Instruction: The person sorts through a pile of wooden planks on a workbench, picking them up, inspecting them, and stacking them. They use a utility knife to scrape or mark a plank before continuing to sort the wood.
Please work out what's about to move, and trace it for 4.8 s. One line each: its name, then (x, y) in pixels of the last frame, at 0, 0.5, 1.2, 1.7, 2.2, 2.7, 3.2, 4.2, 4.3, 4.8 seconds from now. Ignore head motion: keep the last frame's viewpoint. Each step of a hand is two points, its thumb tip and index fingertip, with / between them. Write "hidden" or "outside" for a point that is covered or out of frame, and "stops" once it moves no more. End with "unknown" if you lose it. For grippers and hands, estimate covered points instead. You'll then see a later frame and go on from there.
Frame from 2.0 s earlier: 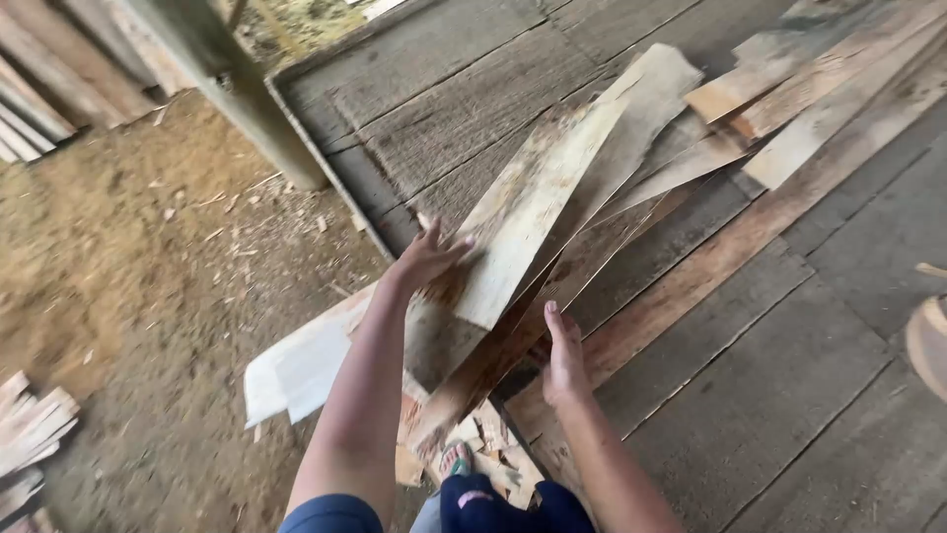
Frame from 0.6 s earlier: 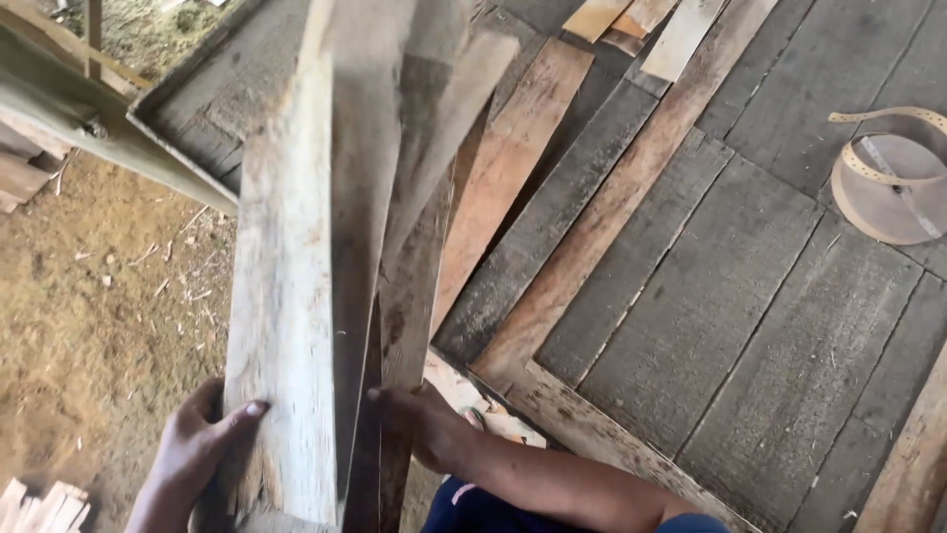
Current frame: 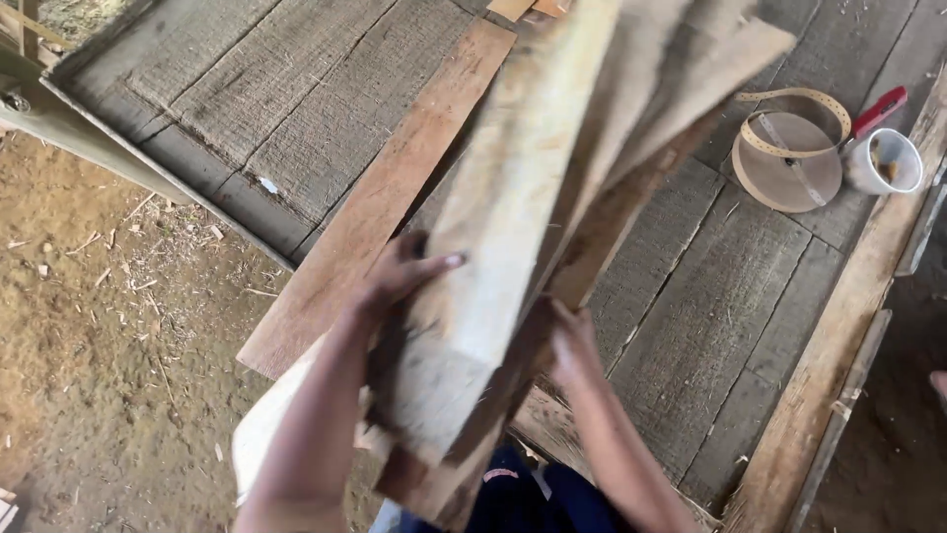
bundle of pale veneer sheets with stained white top sheet: (518, 215) (569, 226) (566, 227) (571, 411) stops
long reddish-tan veneer plank: (382, 200) (382, 200) (461, 175) (527, 262) stops
curled scrap of paper tape: hidden hidden hidden hidden hidden hidden (831, 461) (880, 421) (874, 399) (888, 414)
left hand: (459, 262)/(443, 244) (412, 232)/(385, 216) (423, 215)/(415, 201) (701, 466)/(700, 426) (701, 516)/(667, 470) (696, 509)/(666, 469) (712, 474)/(672, 472) (904, 447)/(902, 439) (910, 423)/(891, 397) (888, 424)/(853, 411)
right hand: (546, 298)/(555, 308) (601, 303)/(611, 315) (596, 301)/(605, 318) (696, 389)/(696, 374) (705, 459)/(705, 420) (715, 483)/(711, 435) (863, 447)/(855, 421) (901, 439)/(881, 438) (903, 444)/(880, 441) (927, 379)/(917, 379)

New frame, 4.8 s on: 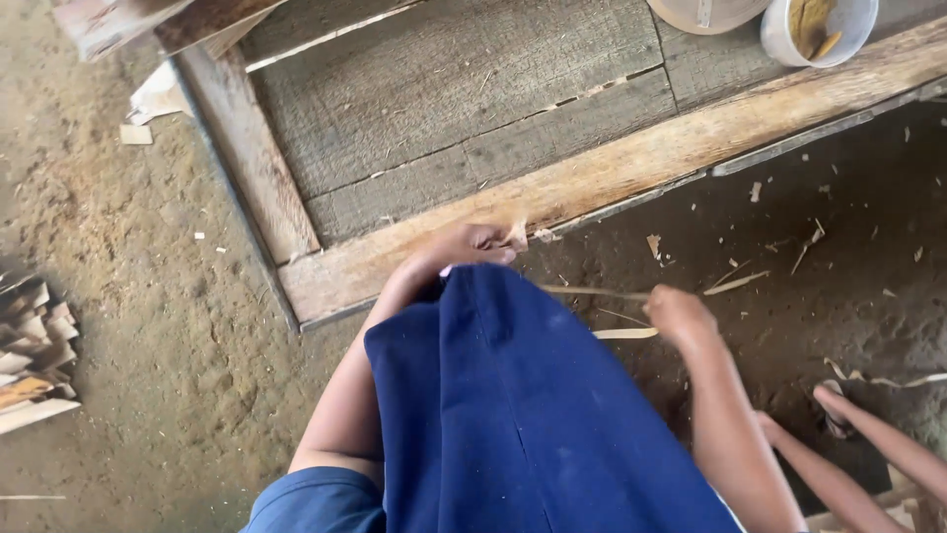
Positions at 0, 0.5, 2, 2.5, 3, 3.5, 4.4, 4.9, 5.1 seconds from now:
roll of brown paper tape: (707, 12) (707, 12) outside outside (680, 33) (707, 24) outside outside outside
plastic cup with yellow sponge: (818, 27) (818, 27) (818, 27) (818, 27) (818, 27) outside outside stops
curled scrap of paper tape: (570, 289) (476, 345) hidden hidden hidden hidden hidden hidden hidden
left hand: (519, 252)/(518, 241) (501, 330)/(495, 284) outside (662, 5)/(625, 17) (651, 49)/(615, 37) (676, 16)/(647, 2) outside outside outside
right hand: (650, 303)/(649, 304) (455, 369)/(453, 326) outside outside outside outside outside outside outside

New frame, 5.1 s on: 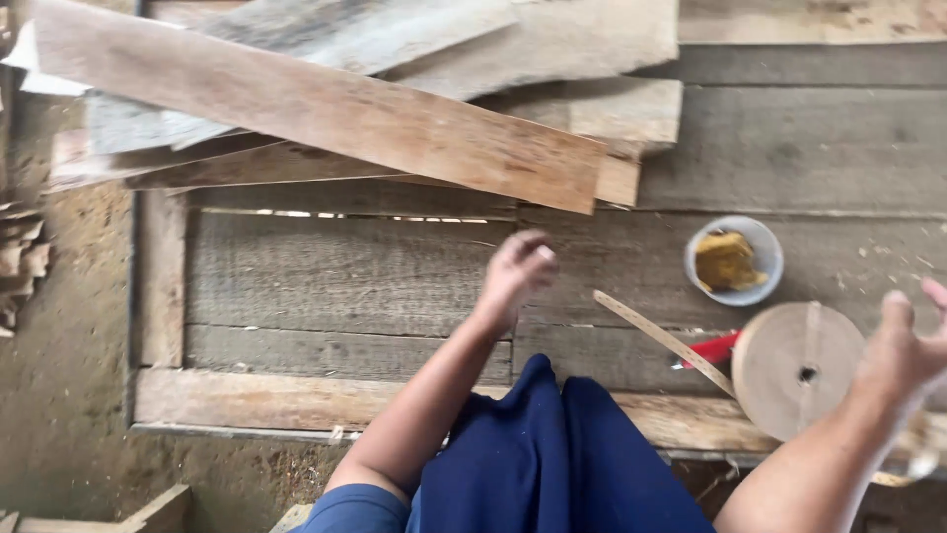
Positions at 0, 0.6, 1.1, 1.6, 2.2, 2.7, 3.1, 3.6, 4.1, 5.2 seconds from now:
bundle of pale veneer sheets with stained white top sheet: (348, 37) (348, 37) (338, 52) (303, 44) (282, 246) (271, 309) (264, 321) outside stops
long reddish-tan veneer plank: (318, 107) (315, 244) (149, 257) stops
plastic cup with yellow sponge: (734, 259) (734, 259) (734, 259) (734, 259) (734, 259) (742, 256) (745, 238) stops
wide speckled veneer plank: hidden hidden hidden hidden (396, 134) (396, 134) (396, 134) (396, 134) (382, 122) (73, 318)
left hand: (549, 251)/(546, 238) (444, 300)/(450, 300) (418, 285)/(428, 291) (288, 139)/(280, 112) (243, 309)/(242, 303) (245, 365)/(246, 358) (267, 372)/(271, 365) (198, 381)/(250, 383) (281, 196)/(295, 209) (230, 164)/(248, 178)
right hand: (896, 303)/(923, 283) (439, 141)/(431, 60) (392, 126)/(331, 64) (381, 118)/(329, 76) (584, 156)/(557, 127) (789, 245)/(766, 228) (648, 132)/(650, 105) (403, 178)/(385, 134) (425, 158)/(408, 139) (413, 187)/(394, 142)

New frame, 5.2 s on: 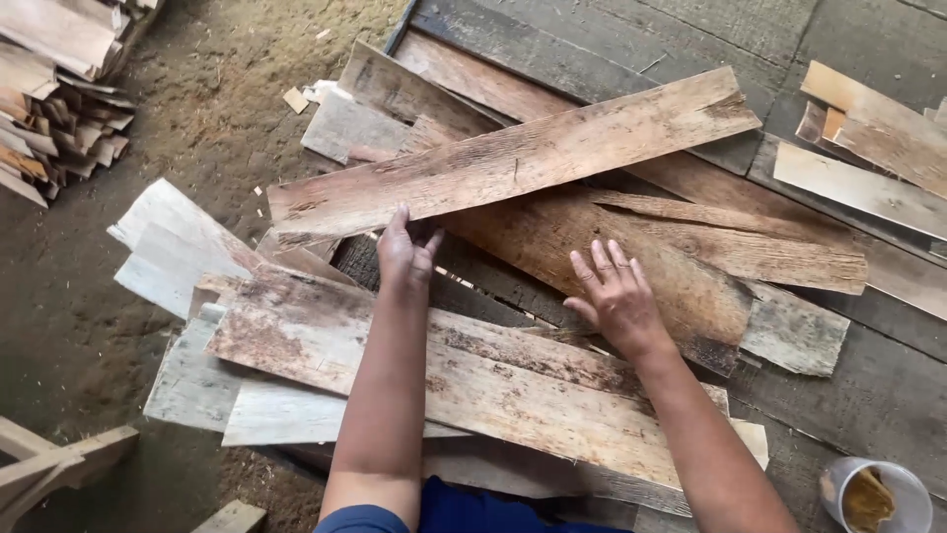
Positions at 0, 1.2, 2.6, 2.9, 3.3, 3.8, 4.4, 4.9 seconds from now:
tan veneer plank with small dark mark: (515, 160) (505, 389) stops
split orange veneer plank with knot: (710, 240) (592, 221) (547, 367) (548, 366) (554, 366) (560, 371) (564, 370) (608, 319)
cracked grey veneer plank with brown underside: (422, 96) (422, 96) (443, 294) (453, 298) (458, 297) (457, 298) (460, 303) (487, 247)
narrow dark split veneer strip: hidden hidden (578, 226) (578, 226) (561, 229) (548, 217) (573, 196) (585, 202)
left hand: (402, 205)/(402, 217) (349, 347)/(304, 334) (390, 281)/(419, 260) (360, 301)/(401, 281) (418, 293)/(410, 290) (408, 302)/(412, 296) (406, 307)/(412, 300) (435, 241)/(442, 230)
right hand: (566, 304)/(571, 260) (616, 249)/(651, 196) (600, 293)/(603, 274) (614, 275)/(627, 228) (609, 281)/(631, 257) (616, 277)/(629, 255) (645, 267)/(652, 240) (653, 262)/(651, 237)

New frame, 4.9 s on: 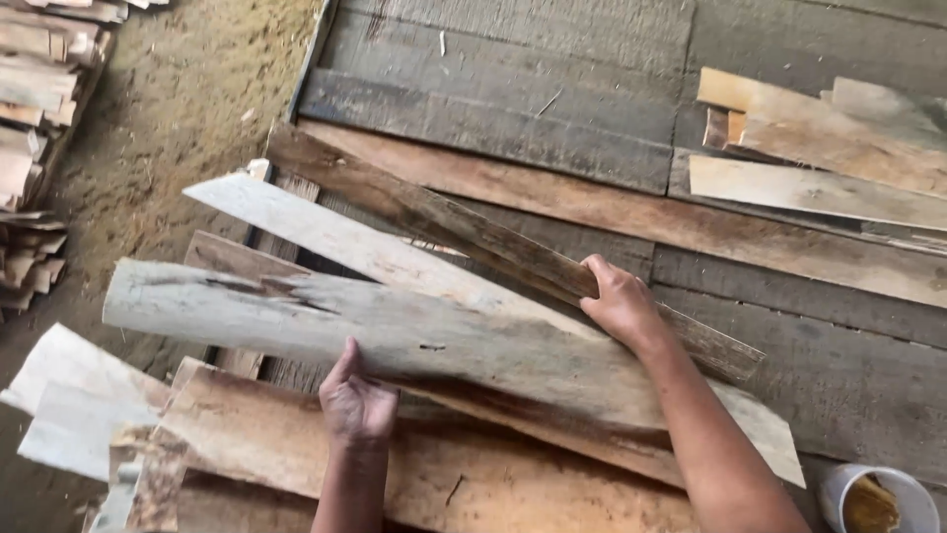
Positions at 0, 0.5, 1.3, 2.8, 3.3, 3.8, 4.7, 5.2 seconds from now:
split orange veneer plank with knot: (518, 422) (513, 415) (448, 365) (461, 357) stops
cracked grey veneer plank with brown underside: (407, 333) (405, 340) (416, 285) (475, 197) (383, 515) (504, 486) stops
long whitish veneer plank with grey spot: (451, 281) (451, 281) (451, 281) (507, 310) (357, 280) (475, 294) (573, 265) (571, 264)
narrow dark split veneer strip: (511, 252) (571, 113) (586, 171) stops
left hand: (351, 340)/(361, 322) (356, 341)/(372, 323) (372, 357)/(355, 349) (419, 316)/(446, 288) (322, 315)/(352, 293) (369, 331)/(403, 302) (370, 261)/(362, 223) (399, 228)/(375, 193)
right hand: (590, 302)/(584, 274) (646, 152)/(691, 76) (591, 346)/(588, 326) (639, 338)/(625, 307) (591, 453)/(584, 405) (594, 421)/(577, 405) (663, 292)/(666, 292) (679, 307)/(665, 309)

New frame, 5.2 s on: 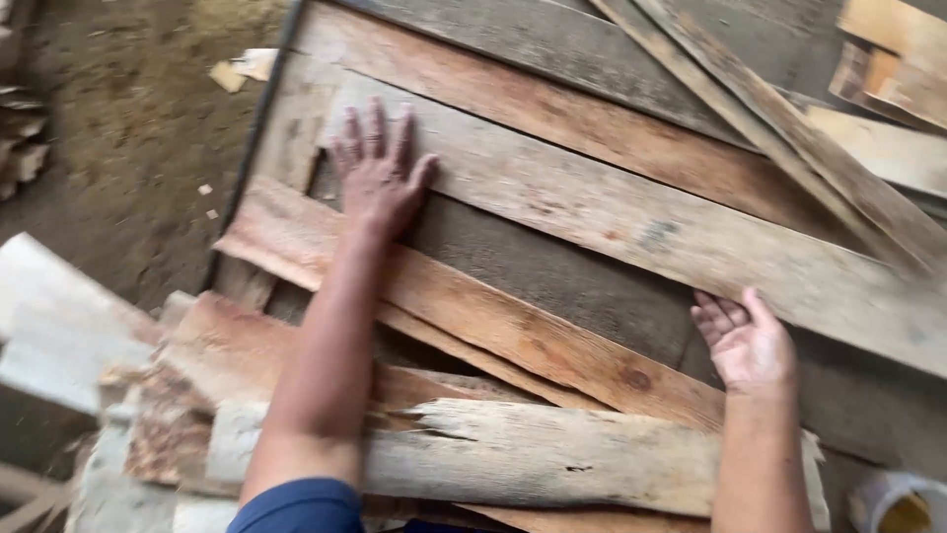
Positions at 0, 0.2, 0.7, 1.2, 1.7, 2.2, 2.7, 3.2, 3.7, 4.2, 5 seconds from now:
tan veneer plank with small dark mark: (244, 355) (244, 355) (244, 355) (244, 355) (244, 355) (244, 355) (244, 355) (491, 388) (514, 389) (630, 358) outside
split orange veneer plank with knot: (496, 329) (496, 329) (496, 329) (496, 329) (496, 329) (535, 355) (530, 448) stops
cracked grey veneer plank with brown underside: (511, 452) (511, 452) (511, 452) (511, 452) (511, 452) (511, 452) (528, 394) (412, 221) stops
long whitish veneer plank with grey spot: (629, 222) (624, 217) (611, 201) (635, 212) (631, 215) (666, 229) stops
left hand: (435, 158)/(407, 109) (434, 161)/(408, 115) (438, 154)/(410, 104) (430, 156)/(400, 110) (444, 151)/(403, 99) (487, 292)/(487, 295) (456, 502)/(467, 423) (476, 500)/(473, 490) (452, 506)/(438, 432) (531, 497)/(569, 480) outside
right hand: (749, 289)/(731, 287) (743, 291)/(728, 306) (720, 295)/(758, 254) (721, 294)/(753, 254) (728, 297)/(765, 253) (659, 384)/(667, 364) (618, 515)/(601, 429) outside/(593, 482) (797, 501)/(768, 487) outside outside

